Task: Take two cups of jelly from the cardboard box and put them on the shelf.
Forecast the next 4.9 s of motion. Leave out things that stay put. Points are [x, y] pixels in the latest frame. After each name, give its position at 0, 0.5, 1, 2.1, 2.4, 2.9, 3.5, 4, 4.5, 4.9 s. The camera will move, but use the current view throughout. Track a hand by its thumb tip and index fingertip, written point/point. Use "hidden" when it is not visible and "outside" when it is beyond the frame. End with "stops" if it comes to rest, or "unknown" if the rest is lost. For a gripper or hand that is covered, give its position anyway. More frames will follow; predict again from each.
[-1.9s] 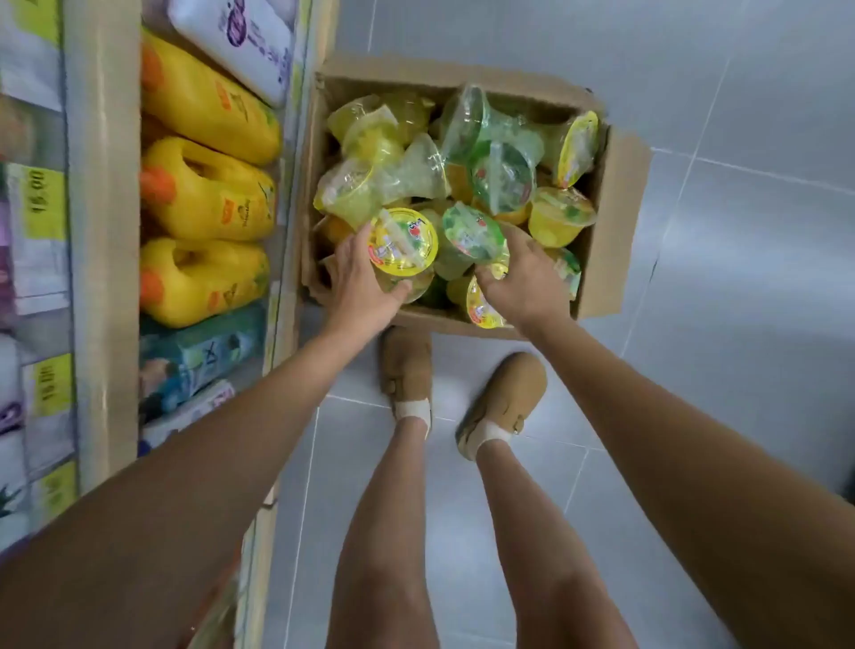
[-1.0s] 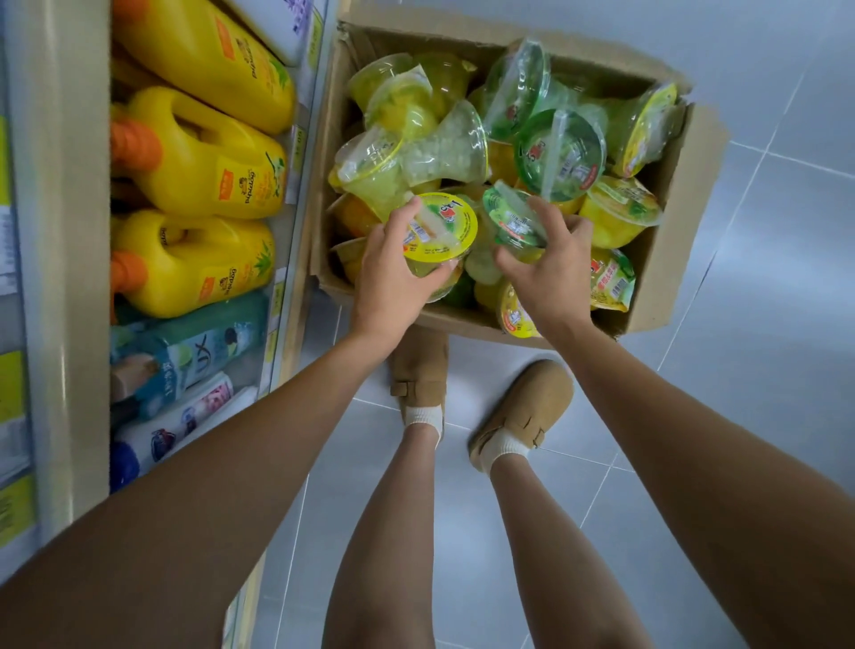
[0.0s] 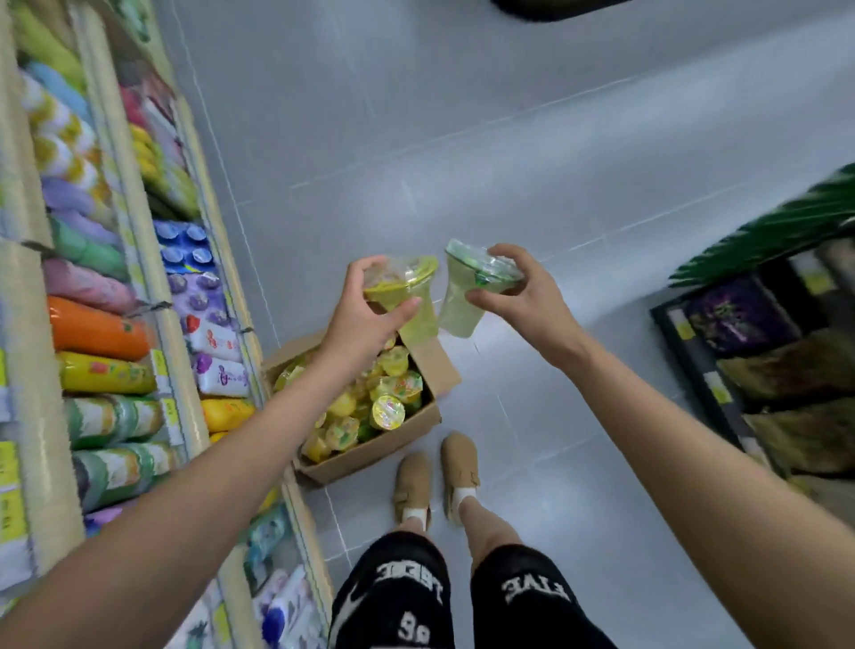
yellow jelly cup with yellow lid: [406, 297] outside outside hidden hidden hidden hidden hidden hidden hidden
pale jelly cup with green lid: [473, 284] outside hidden hidden hidden hidden hidden hidden hidden hidden
left hand: [421, 300]/[391, 263] outside unknown
right hand: [471, 302]/[484, 261] outside unknown

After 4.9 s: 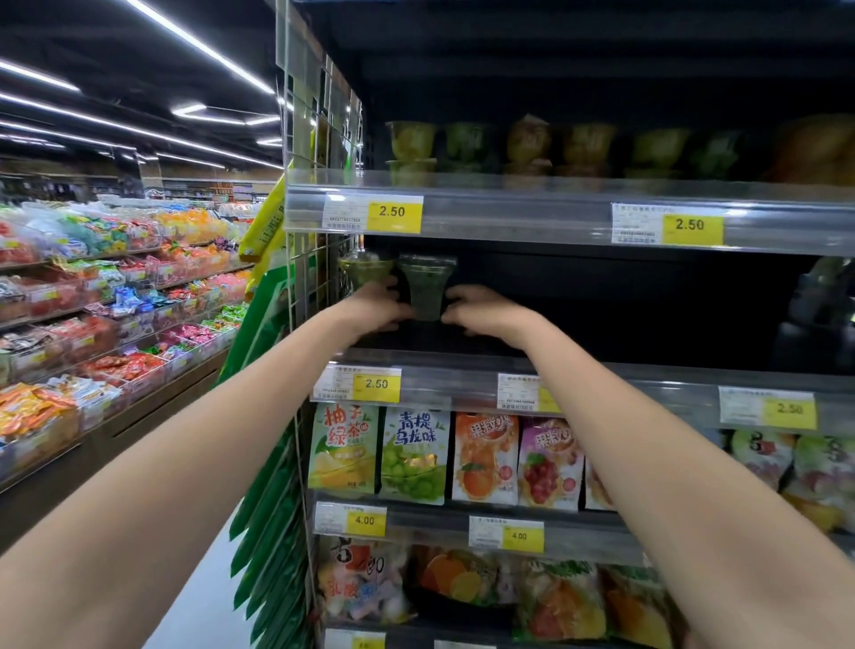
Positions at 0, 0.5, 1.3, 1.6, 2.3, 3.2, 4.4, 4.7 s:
left hand: [419, 316]/[399, 284] [454, 383]/[417, 345] unknown
right hand: [442, 318]/[433, 303] [493, 374]/[485, 347] unknown

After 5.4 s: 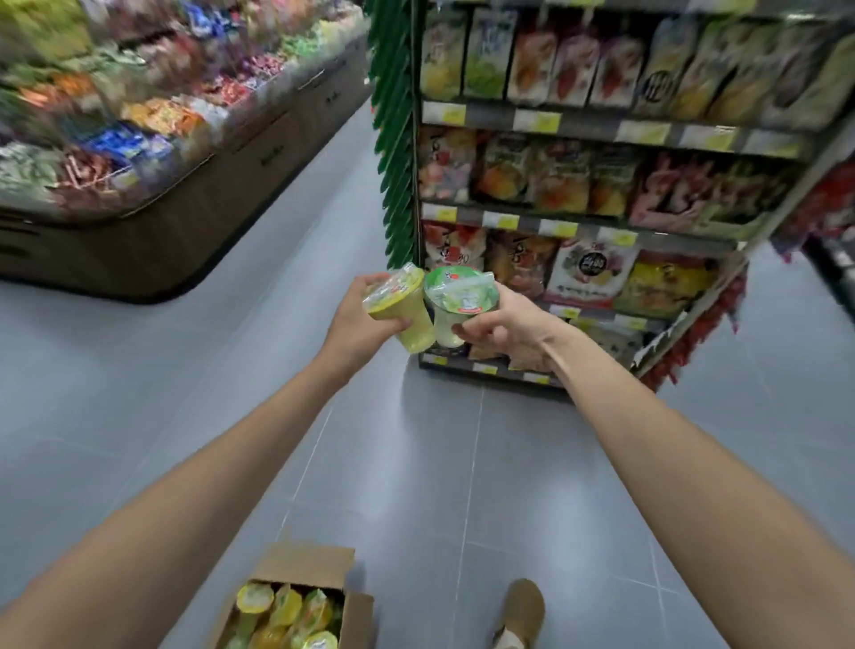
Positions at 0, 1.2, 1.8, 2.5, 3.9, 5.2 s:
yellow jelly cup with yellow lid: [403, 306] outside outside outside outside outside
pale jelly cup with green lid: [457, 301] outside outside outside outside outside
left hand: [409, 323]/[390, 281] outside outside outside outside outside
right hand: [462, 334]/[453, 288] outside outside outside outside outside

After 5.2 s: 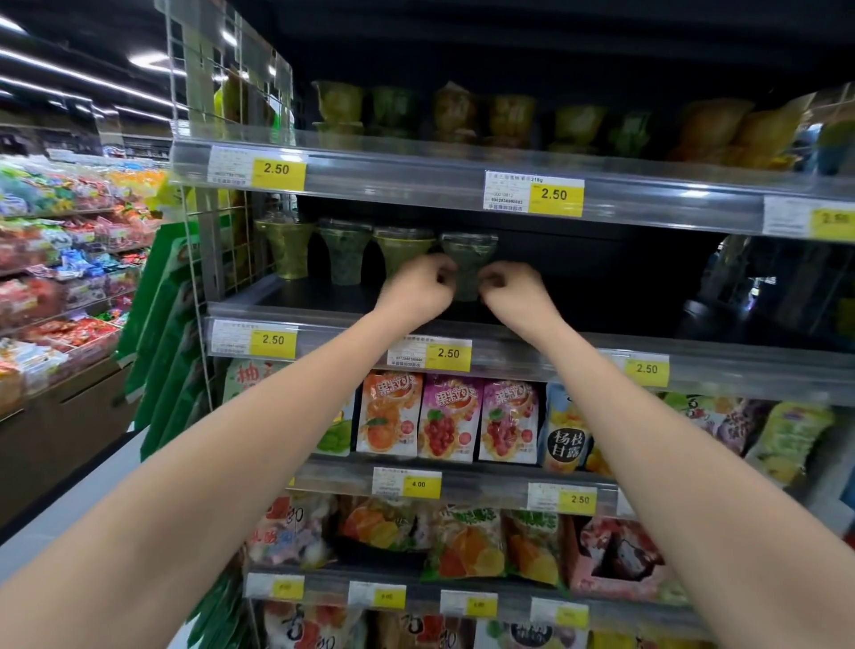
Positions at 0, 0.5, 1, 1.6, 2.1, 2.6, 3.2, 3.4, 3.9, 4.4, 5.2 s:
left hand: [450, 276]/[456, 267] [438, 355]/[411, 331] outside unknown
right hand: [487, 286]/[474, 284] [492, 355]/[499, 334] outside unknown

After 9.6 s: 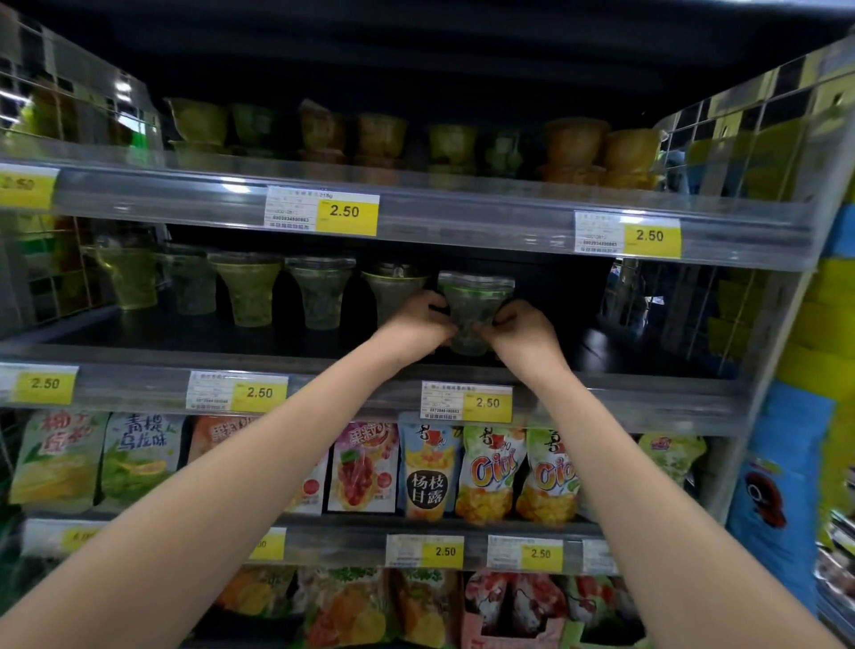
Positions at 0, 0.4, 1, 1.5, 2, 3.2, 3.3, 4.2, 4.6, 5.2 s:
left hand: [455, 328]/[456, 313] [462, 328]/[465, 299] [435, 321]/[442, 311] [429, 403]/[401, 352] outside unknown
right hand: [472, 323]/[488, 321] [471, 321]/[460, 319] [489, 320]/[478, 319] [474, 409]/[483, 362] outside unknown

